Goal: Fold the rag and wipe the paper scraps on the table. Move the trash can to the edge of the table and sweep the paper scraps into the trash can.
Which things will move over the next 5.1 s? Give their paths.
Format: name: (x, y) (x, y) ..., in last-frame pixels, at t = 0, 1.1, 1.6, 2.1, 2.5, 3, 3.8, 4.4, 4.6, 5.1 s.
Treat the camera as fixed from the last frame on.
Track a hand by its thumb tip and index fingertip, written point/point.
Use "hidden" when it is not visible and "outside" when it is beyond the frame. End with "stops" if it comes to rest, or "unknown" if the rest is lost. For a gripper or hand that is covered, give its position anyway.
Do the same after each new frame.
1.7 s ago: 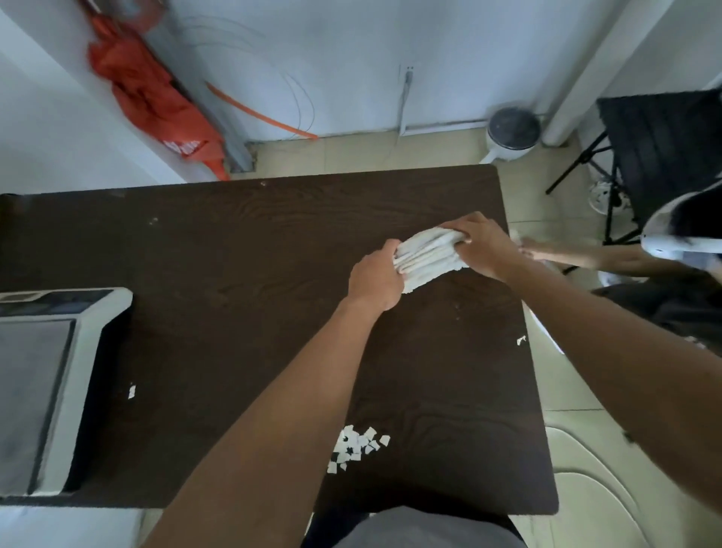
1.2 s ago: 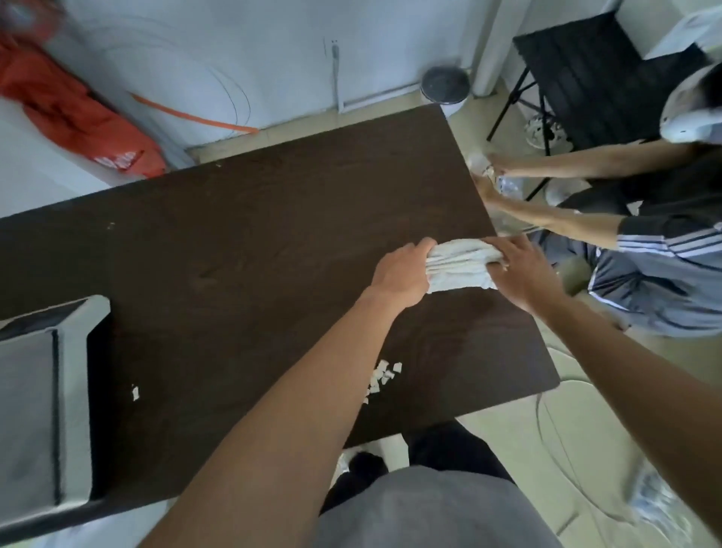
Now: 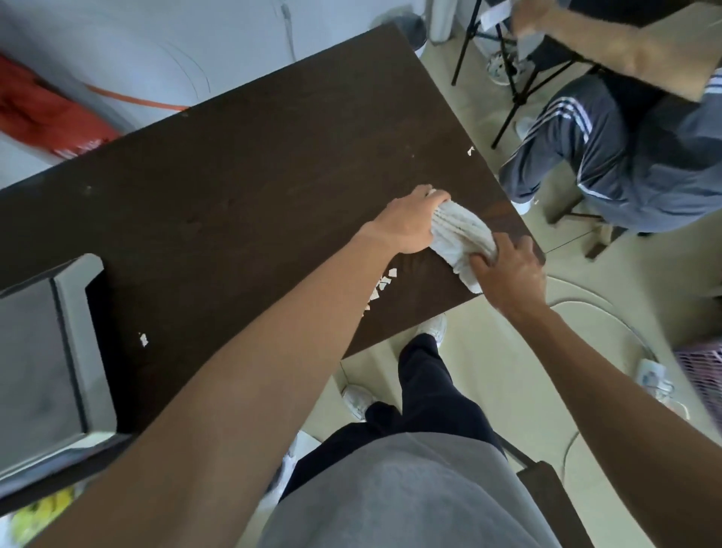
white rag: (461, 240) (314, 269) (220, 274) (195, 370) (235, 345) (265, 291) (275, 266) stops
left hand: (418, 227)/(443, 200) (251, 273)/(262, 244) (177, 333)/(152, 301) (203, 415)/(179, 418) (253, 380)/(229, 380) (229, 340)/(210, 302) (188, 402)/(135, 406) outside outside outside
right hand: (475, 256)/(494, 247) (312, 285)/(333, 268) (220, 271)/(208, 252) (174, 348)/(156, 363) (215, 326)/(198, 330) (285, 282)/(272, 262) (203, 401)/(154, 372) (198, 541)/(158, 543) (217, 530)/(188, 525) (239, 459)/(228, 448)

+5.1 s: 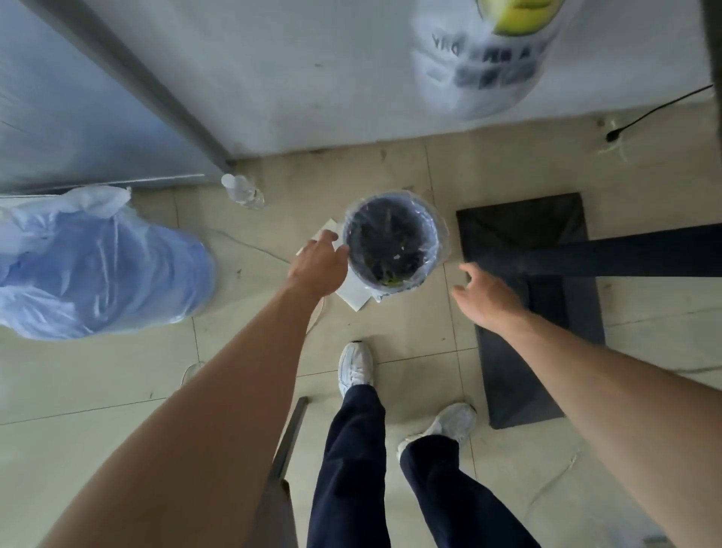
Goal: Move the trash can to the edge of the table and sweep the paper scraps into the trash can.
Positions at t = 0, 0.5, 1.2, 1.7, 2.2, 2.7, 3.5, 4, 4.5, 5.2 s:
trash can with clear liner: (391, 242) (391, 242) (390, 242) (380, 244) (389, 234) (453, 323) outside outside outside outside
left hand: (343, 246)/(334, 239) (351, 271)/(345, 262) (355, 271)/(355, 259) (338, 266)/(338, 262) (329, 267)/(299, 257) (360, 388)/(364, 361) outside outside outside outside
right hand: (454, 283)/(463, 262) (411, 282)/(417, 289) (410, 279)/(415, 277) (406, 271)/(411, 268) (429, 281)/(430, 277) (562, 382)/(566, 386) outside outside outside outside

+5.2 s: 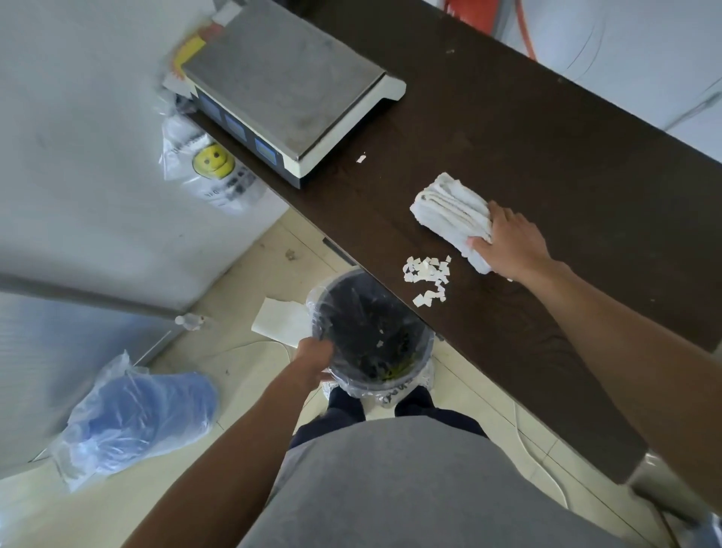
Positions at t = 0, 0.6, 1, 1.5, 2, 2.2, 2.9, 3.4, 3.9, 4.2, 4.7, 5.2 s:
white rag: (456, 219) (467, 234) (433, 257) (391, 291) (420, 233) (419, 237) (399, 279) (422, 270) (396, 289) (393, 272) (404, 289) (403, 289)
pile of white paper scraps: (428, 278) (428, 278) (415, 288) (386, 329) (383, 326) (381, 325) (382, 322) (387, 325) stops
left hand: (330, 352)/(334, 349) (339, 350)/(343, 344) (334, 347)/(338, 343) (332, 349)/(340, 343) (333, 344)/(339, 341) (332, 344)/(338, 342) (334, 343)/(341, 340) (339, 343)/(343, 341) stops
right hand: (472, 239)/(493, 207) (480, 258)/(496, 225) (444, 284)/(459, 249) (406, 319)/(415, 286) (437, 257)/(445, 228) (430, 256)/(438, 227) (428, 291)/(417, 261) (433, 281)/(426, 280) (412, 306)/(416, 284) (411, 299)/(416, 268) (422, 311)/(426, 280) (416, 324)/(431, 275)

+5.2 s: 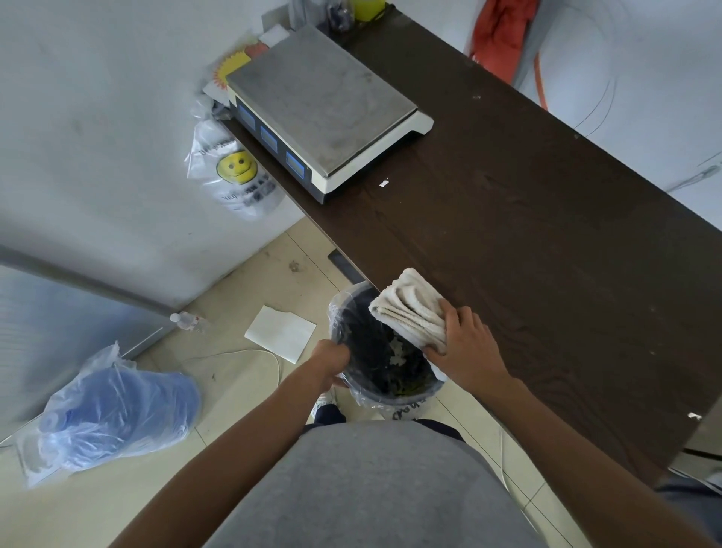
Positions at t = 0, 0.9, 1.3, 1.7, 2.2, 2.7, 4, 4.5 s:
white rag: (411, 313) (456, 292) (431, 322) (519, 357) (602, 417) (522, 350) (371, 242) (388, 196)
trash can with clear liner: (386, 347) (386, 349) (392, 354) (419, 374) (447, 405) (420, 376) (354, 308) (350, 301)
pile of white paper scraps: (395, 351) (399, 349) (407, 357) (429, 373) (462, 402) (433, 373) (360, 313) (354, 306)
left hand: (346, 359)/(353, 357) (345, 361)/(353, 358) (351, 362)/(358, 359) (379, 364)/(379, 363) (409, 377)/(410, 377) (379, 365)/(383, 366) (317, 323)/(320, 322) (311, 318)/(318, 314)
right hand: (423, 348)/(443, 302) (457, 318)/(480, 289) (435, 355)/(455, 319) (510, 387)/(547, 367) (573, 439)/(623, 441) (505, 384)/(542, 365) (382, 264)/(391, 236) (400, 215)/(411, 186)

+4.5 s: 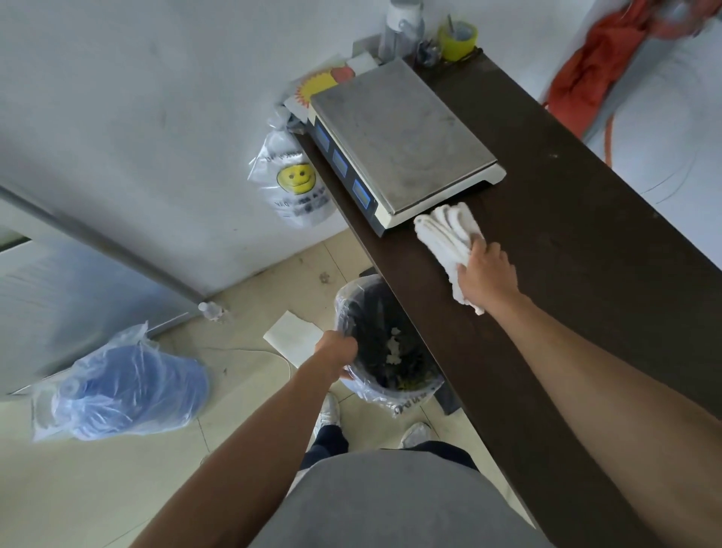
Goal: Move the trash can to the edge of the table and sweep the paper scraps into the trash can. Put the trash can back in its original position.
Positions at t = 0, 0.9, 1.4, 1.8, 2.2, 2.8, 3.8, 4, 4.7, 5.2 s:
white rag: (452, 245) (401, 328) (441, 314) (435, 316) (448, 315) (460, 329) (483, 320) (483, 320) (483, 320) hidden
trash can with clear liner: (389, 341) (385, 339) (390, 348) (393, 361) (389, 362) (357, 350) (375, 346) (356, 344) (309, 351) (327, 347)
pile of white paper scraps: (393, 347) (393, 350) (393, 352) (395, 368) (395, 371) (363, 356) (382, 351) (368, 349) (314, 347) (326, 341)
left hand: (348, 351)/(354, 347) (341, 350)/(352, 348) (346, 363)/(356, 358) (346, 376)/(357, 372) (346, 380)/(354, 377) (315, 370)/(323, 367) (333, 364)/(340, 359) (318, 368)/(326, 361) (276, 388)/(282, 379) (297, 377)/(303, 367)
right hand: (459, 266)/(477, 238) (428, 350)/(409, 316) (449, 341)/(458, 313) (442, 347)/(456, 317) (450, 349)/(472, 313) (401, 341)/(413, 286) (401, 329)/(398, 279) (369, 335)/(360, 289) (345, 367)/(358, 341) (359, 362)/(359, 360)

